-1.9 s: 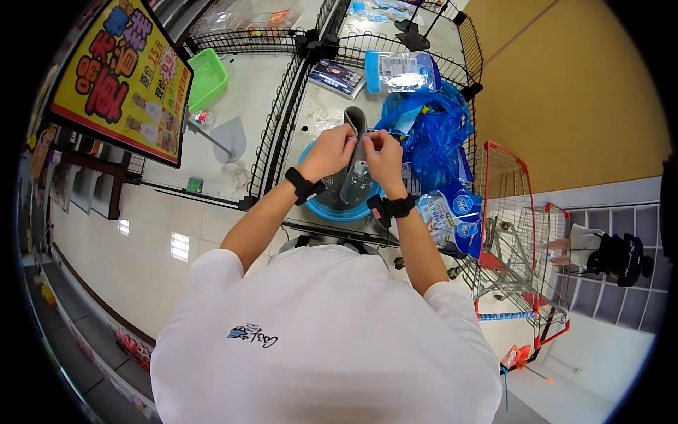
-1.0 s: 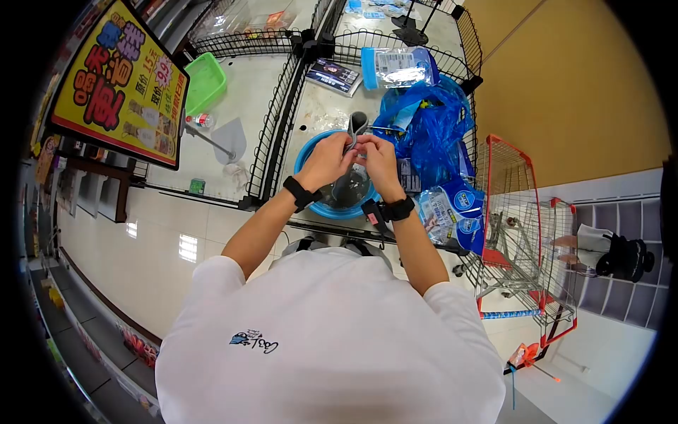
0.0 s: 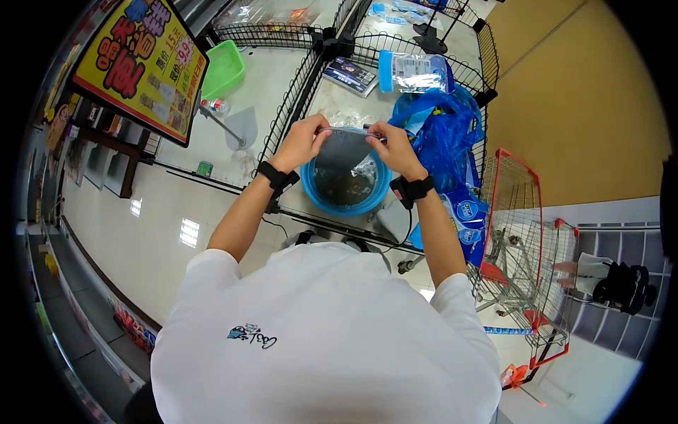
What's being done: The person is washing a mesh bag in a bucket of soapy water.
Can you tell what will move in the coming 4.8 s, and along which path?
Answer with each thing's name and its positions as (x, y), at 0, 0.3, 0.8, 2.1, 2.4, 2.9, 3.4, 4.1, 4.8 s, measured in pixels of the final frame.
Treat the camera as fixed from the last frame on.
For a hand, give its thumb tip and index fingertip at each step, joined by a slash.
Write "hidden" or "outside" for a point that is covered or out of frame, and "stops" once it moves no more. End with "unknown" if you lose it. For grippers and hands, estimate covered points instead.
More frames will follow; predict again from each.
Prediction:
gray wet cloth: (345, 152) (348, 152) (361, 146) (355, 138) (358, 139) (353, 135) (360, 131) (349, 128) (356, 154)
left hand: (330, 130)/(326, 128) (339, 122)/(333, 122) (367, 139)/(360, 131) (351, 126)/(354, 117) (350, 121)/(354, 112) (341, 112)/(339, 105) (354, 102)/(353, 96) (339, 88)/(335, 86) (346, 147)/(347, 125)
right hand: (367, 138)/(371, 132) (360, 126)/(365, 125) (376, 126)/(371, 125) (334, 154)/(339, 132) (340, 156)/(346, 143) (344, 164)/(348, 153) (351, 166)/(354, 154) (350, 155)/(356, 135) (361, 154)/(364, 129)

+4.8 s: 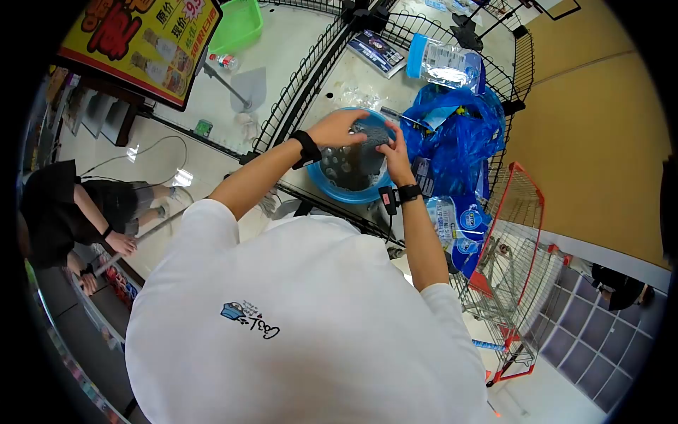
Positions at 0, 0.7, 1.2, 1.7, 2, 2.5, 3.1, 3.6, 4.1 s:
gray wet cloth: (372, 144) (387, 134) (389, 130) (372, 137) (367, 133) (349, 149) (360, 148) (358, 148) (348, 157)
left hand: (363, 136)/(368, 111) (383, 149)/(380, 125) (380, 140)/(379, 124) (378, 136)/(384, 118) (376, 124)/(369, 112) (358, 128)/(345, 128) (350, 133)/(358, 125) (367, 130)/(350, 128) (356, 136)/(340, 143)
right hand: (377, 145)/(385, 118) (397, 129)/(391, 107) (395, 135)/(399, 114) (360, 154)/(373, 129) (353, 150)/(368, 137) (350, 167)/(370, 144) (352, 168)/(367, 146) (350, 168)/(361, 146) (357, 171)/(366, 154)

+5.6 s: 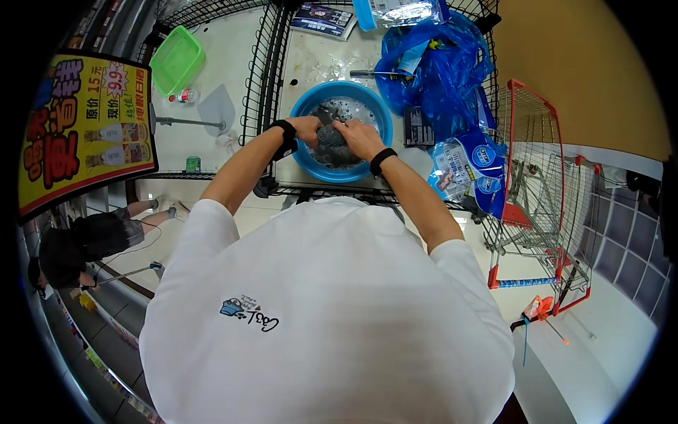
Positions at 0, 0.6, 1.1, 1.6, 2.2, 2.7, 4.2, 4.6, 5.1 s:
gray wet cloth: (329, 136) (339, 123) (335, 129) (335, 129) (332, 132) (338, 131) (344, 116) stops
left hand: (314, 143)/(318, 135) (315, 124)/(332, 106) (315, 112)/(330, 98) (316, 125)/(329, 113) (320, 140)/(322, 126) (325, 145)/(327, 128) (339, 95)/(351, 100) (334, 99)/(353, 99) (332, 103)/(347, 97)
right hand: (349, 135)/(336, 122) (341, 138)/(342, 123) (331, 140)/(328, 132) (340, 144)/(342, 120) (348, 128)/(338, 120) (352, 130)/(343, 119) (341, 130)/(331, 130) (345, 128)/(339, 128) (345, 125)/(345, 128)

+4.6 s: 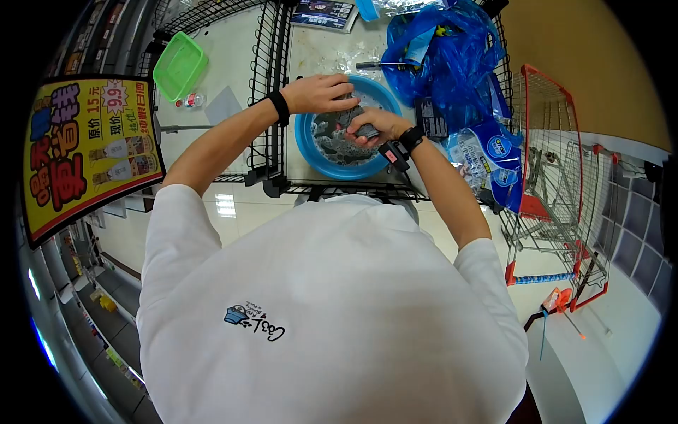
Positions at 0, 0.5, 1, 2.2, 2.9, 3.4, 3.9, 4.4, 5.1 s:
gray wet cloth: (353, 114) (354, 114) (349, 123) (349, 112) (344, 126) (341, 128) (345, 126) (345, 126) (340, 117)
left hand: (337, 96)/(356, 95) (336, 100)/(350, 92) (333, 123)/(343, 112) (328, 113)/(339, 94) (332, 110)/(348, 102) (330, 124)/(338, 116) (332, 129)/(339, 121) (340, 133)/(342, 127) (326, 120)/(337, 81)
right hand: (350, 126)/(344, 126) (350, 122)/(351, 125) (350, 134)/(358, 118) (348, 123)/(350, 115) (342, 142)/(345, 139) (342, 143)/(343, 132) (354, 131)/(351, 117) (354, 129)/(349, 113) (342, 130)/(339, 102)

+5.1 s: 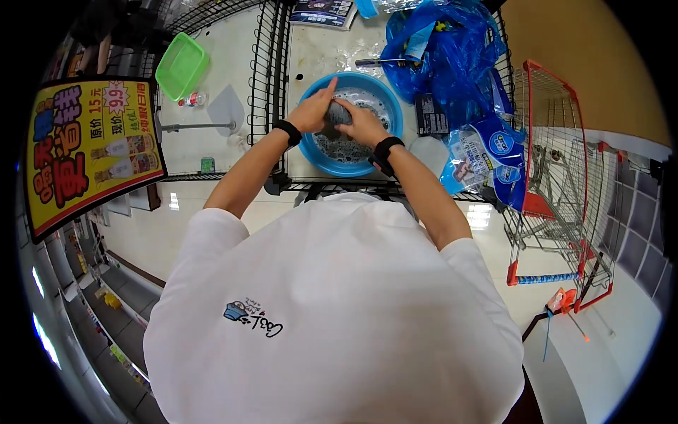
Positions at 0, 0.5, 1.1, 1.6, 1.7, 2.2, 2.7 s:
left hand: (324, 117)/(334, 78) (325, 97)/(338, 76) (331, 92)/(341, 84) (330, 97)/(333, 93) (329, 101)/(336, 95) (333, 121)/(334, 112) (333, 127)/(330, 122)
right hand: (340, 127)/(337, 99) (344, 96)/(341, 97) (337, 109)/(340, 123) (326, 122)/(332, 112) (327, 123)/(334, 112) (343, 127)/(347, 106) (348, 127)/(346, 112)

